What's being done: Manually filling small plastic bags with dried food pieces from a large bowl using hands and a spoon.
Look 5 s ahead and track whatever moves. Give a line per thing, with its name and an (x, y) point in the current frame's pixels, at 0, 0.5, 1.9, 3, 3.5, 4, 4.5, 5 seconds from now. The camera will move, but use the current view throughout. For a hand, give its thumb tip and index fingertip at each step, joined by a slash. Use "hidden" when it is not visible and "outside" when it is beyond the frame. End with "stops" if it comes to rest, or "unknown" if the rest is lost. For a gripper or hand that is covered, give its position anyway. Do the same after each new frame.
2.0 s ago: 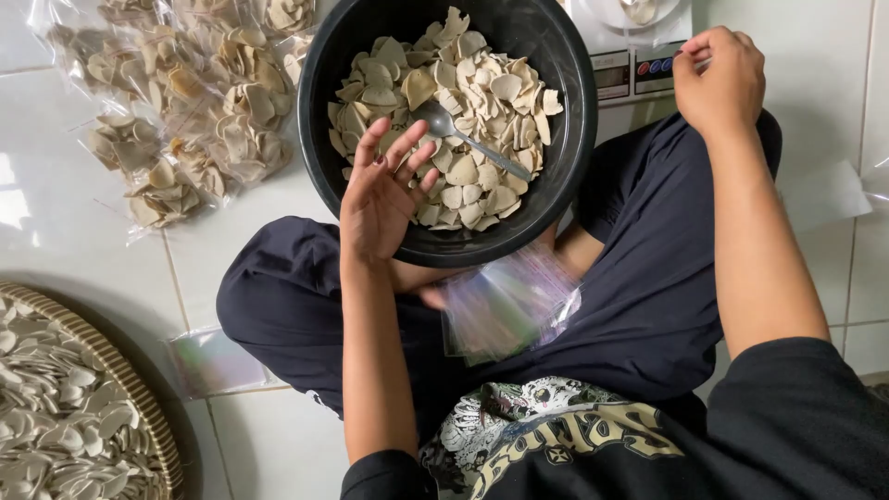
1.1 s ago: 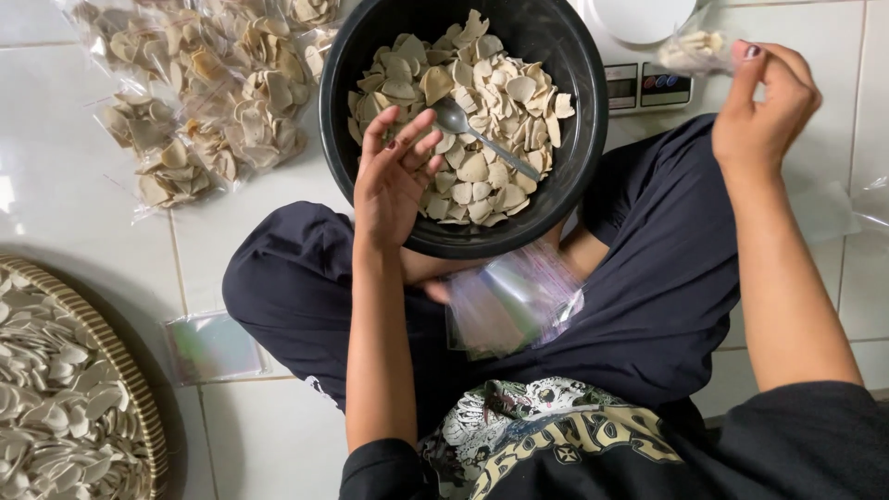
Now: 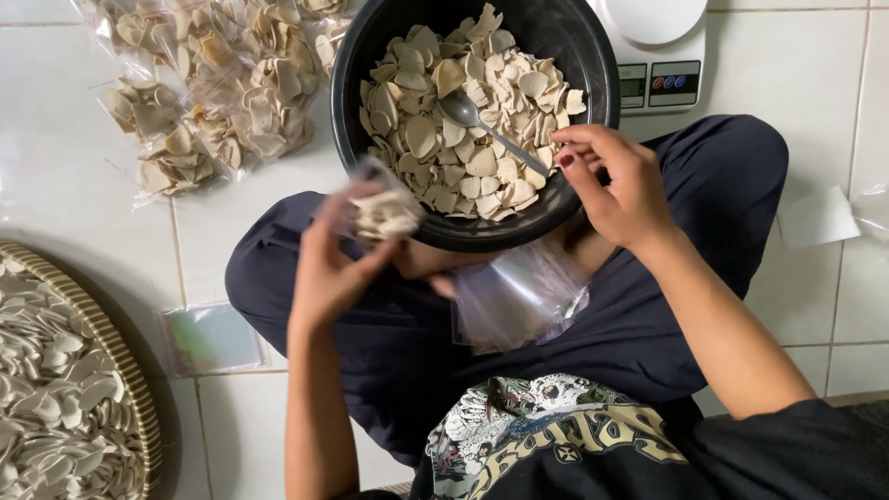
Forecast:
small clear bag of dried chips: (383, 212) (272, 159) (287, 150) stops
small clear zip bag: hidden hidden hidden (516, 287) (470, 137) (472, 141) (478, 134) (475, 150)
left hand: (404, 243)/(380, 190) (282, 184)/(252, 162) (257, 162)/(224, 158) (232, 154)/(209, 141) (441, 150)/(419, 110) (454, 154)/(403, 104) (452, 151)/(413, 112) (454, 151)/(453, 144)
right hand: (565, 154)/(555, 134) (534, 181)/(532, 174) (558, 208)/(560, 207) (556, 278)/(545, 267) (518, 148)/(527, 141) (525, 138)/(539, 141) (535, 132)/(535, 134) (499, 160)/(506, 138)

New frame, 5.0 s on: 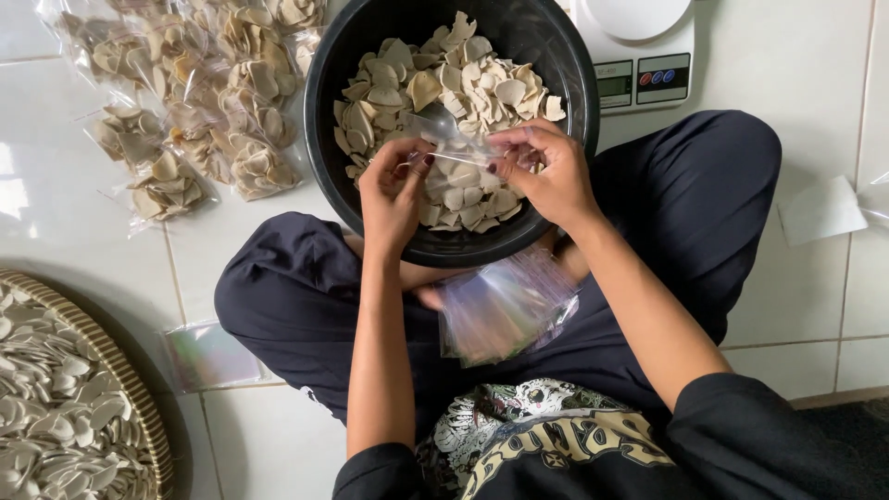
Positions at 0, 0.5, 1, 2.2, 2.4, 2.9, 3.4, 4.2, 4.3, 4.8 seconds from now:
small clear zip bag: (458, 153) (439, 141) (430, 139) (428, 136) (428, 136) (419, 136) (421, 129) (403, 132) (406, 134) (406, 122)
metal spoon: (464, 140) (464, 140) (463, 144) (461, 145) (465, 150) (450, 175) (462, 156) (494, 147) (473, 144) (514, 113)
left hand: (436, 155)/(434, 149) (381, 143)/(388, 135) (382, 144)/(387, 138) (381, 142)/(386, 133) (380, 141)/(385, 132) (376, 141)/(380, 133) (372, 139)/(375, 130) (379, 146)/(385, 138) (378, 145)/(386, 138) (353, 145)/(355, 136)
right hand: (484, 161)/(491, 138) (506, 142)/(505, 136) (497, 167)/(491, 158) (509, 159)/(493, 155) (512, 163)/(495, 163) (471, 179)/(455, 174) (503, 167)/(479, 159) (553, 154)/(524, 133) (531, 150)/(509, 131) (571, 128)/(561, 112)

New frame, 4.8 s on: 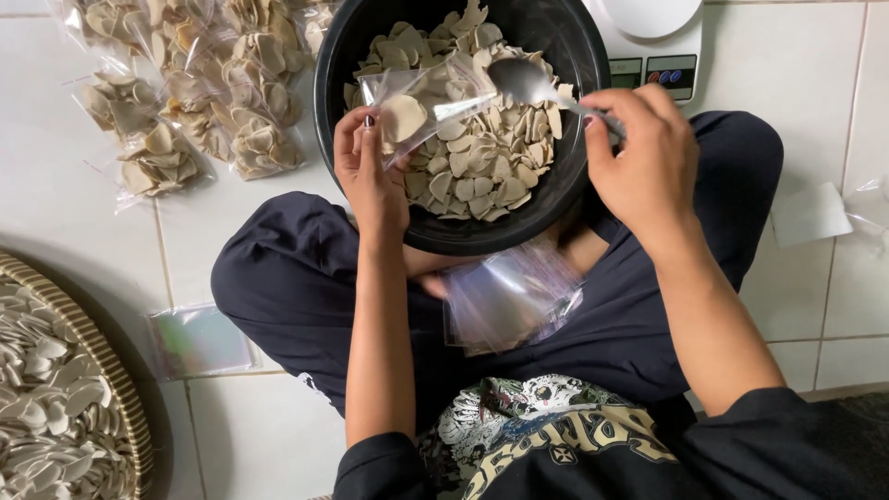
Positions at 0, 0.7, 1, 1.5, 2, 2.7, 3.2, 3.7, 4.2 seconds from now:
small clear zip bag: (428, 106) (428, 111) (428, 111) (429, 112) (437, 122) (429, 120) (435, 126) stops
metal spoon: (553, 96) (490, 182) (485, 188) (515, 172) (549, 109) (534, 32) (537, 162) (547, 152) (517, 185)
left hand: (373, 126)/(374, 117) (366, 123)/(371, 116) (367, 123)/(372, 117) (367, 127)/(373, 118) (392, 127)/(395, 118) (376, 126)/(377, 113) (388, 130)/(386, 112) stops
right hand: (595, 119)/(586, 103) (503, 184)/(500, 186) (496, 192)/(488, 191) (548, 175)/(536, 169) (590, 102)/(576, 96) (604, 50)/(599, 58) (563, 152)/(549, 158) (574, 139)/(564, 142) (538, 179)/(529, 179)

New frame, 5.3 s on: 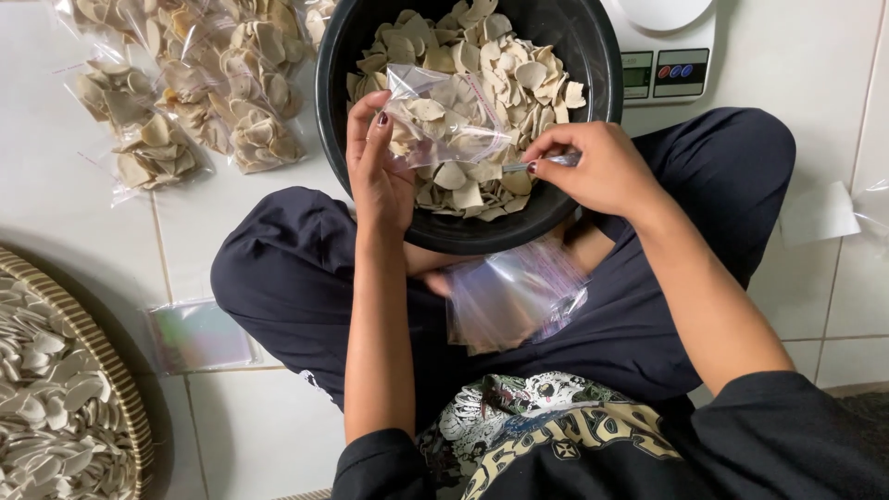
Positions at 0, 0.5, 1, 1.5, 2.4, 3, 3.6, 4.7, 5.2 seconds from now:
small clear zip bag: (442, 118) (440, 113) (441, 125) (421, 105) (423, 109) (411, 106) stops
metal spoon: (511, 167) (586, 119) (474, 117) (480, 94) (486, 99) (534, 137) (518, 131) (503, 157) (504, 171)
left hand: (388, 118)/(388, 101) (394, 121)/(390, 99) (402, 121)/(387, 81) (398, 142)/(372, 84) (390, 137)/(378, 90) (388, 129)/(379, 93) (371, 127)/(376, 85) stops
right hand: (533, 169)/(522, 162) (636, 117)/(627, 110) (500, 106)/(496, 116) (530, 88)/(530, 95) (531, 102)/(533, 107) (560, 136)/(561, 141) (549, 135)/(547, 140) (518, 155)/(519, 161) (522, 167)/(519, 169)

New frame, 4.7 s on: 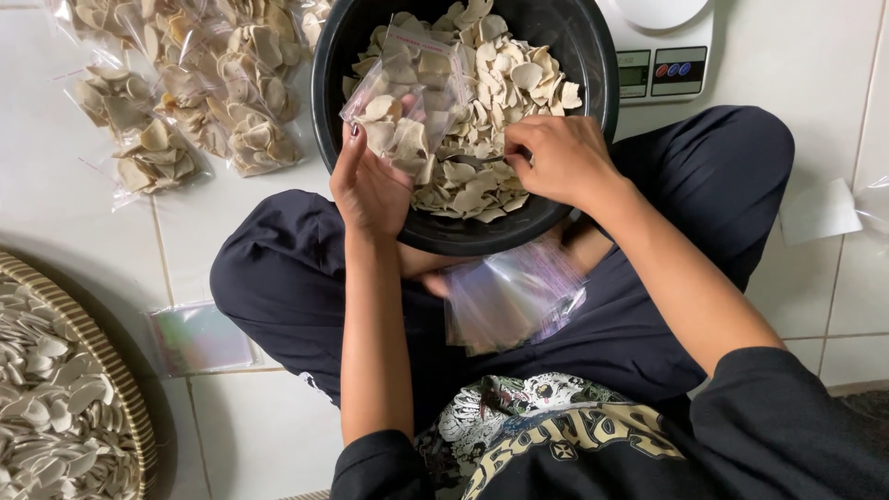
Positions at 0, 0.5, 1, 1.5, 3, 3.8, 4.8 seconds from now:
small clear zip bag: (406, 106) (405, 103) (407, 102) (407, 103) (415, 108) (384, 124) (404, 109)
metal spoon: (500, 157) (499, 171) (506, 172) (512, 166) (464, 101) (495, 165) (504, 175)
left hand: (363, 132)/(375, 87) (364, 128)/(374, 83) (366, 129)/(377, 86) (360, 128)/(377, 88) (357, 126)/(383, 91) (343, 118)/(379, 104) (358, 124)/(376, 91)
right hand: (515, 154)/(517, 161) (519, 167)/(516, 169) (515, 173)/(513, 174) (523, 165)/(522, 163) (523, 87)/(523, 99) (519, 162)/(519, 161) (534, 169)/(530, 164)

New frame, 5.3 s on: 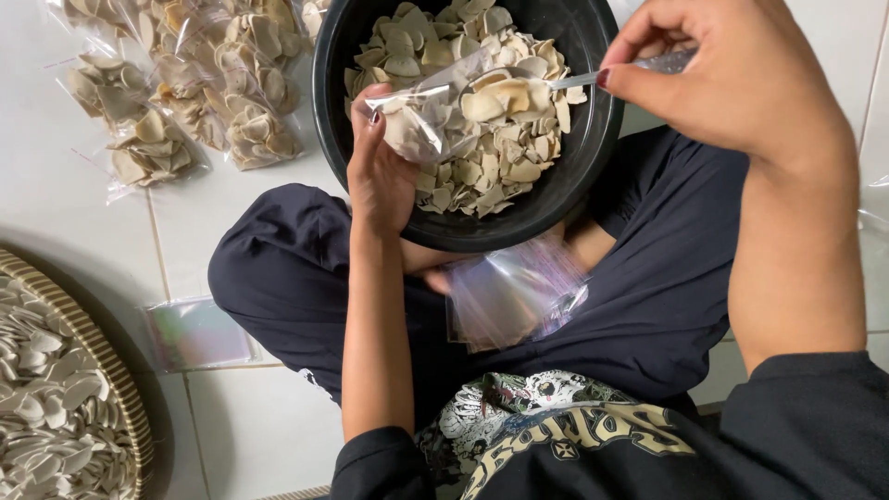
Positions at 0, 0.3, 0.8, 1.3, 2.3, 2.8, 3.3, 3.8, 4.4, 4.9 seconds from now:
small clear zip bag: (425, 114) (430, 119) (381, 144) (433, 139) (499, 97) (604, 47) (672, 14) (677, 26) stops
metal spoon: (556, 85) (493, 69) (501, 118) (486, 124) stops
left hand: (383, 121)/(388, 94) (382, 121)/(392, 94) (340, 112)/(384, 92) (386, 110)/(407, 112) (395, 117)/(395, 97) (386, 113)/(396, 94) (387, 114)/(400, 97) (385, 114)/(402, 97) stops
right hand: (608, 73)/(616, 75) (547, 52)/(558, 63) (532, 141)/(527, 119) (417, 202)/(482, 70) (538, 91)/(547, 84) unknown

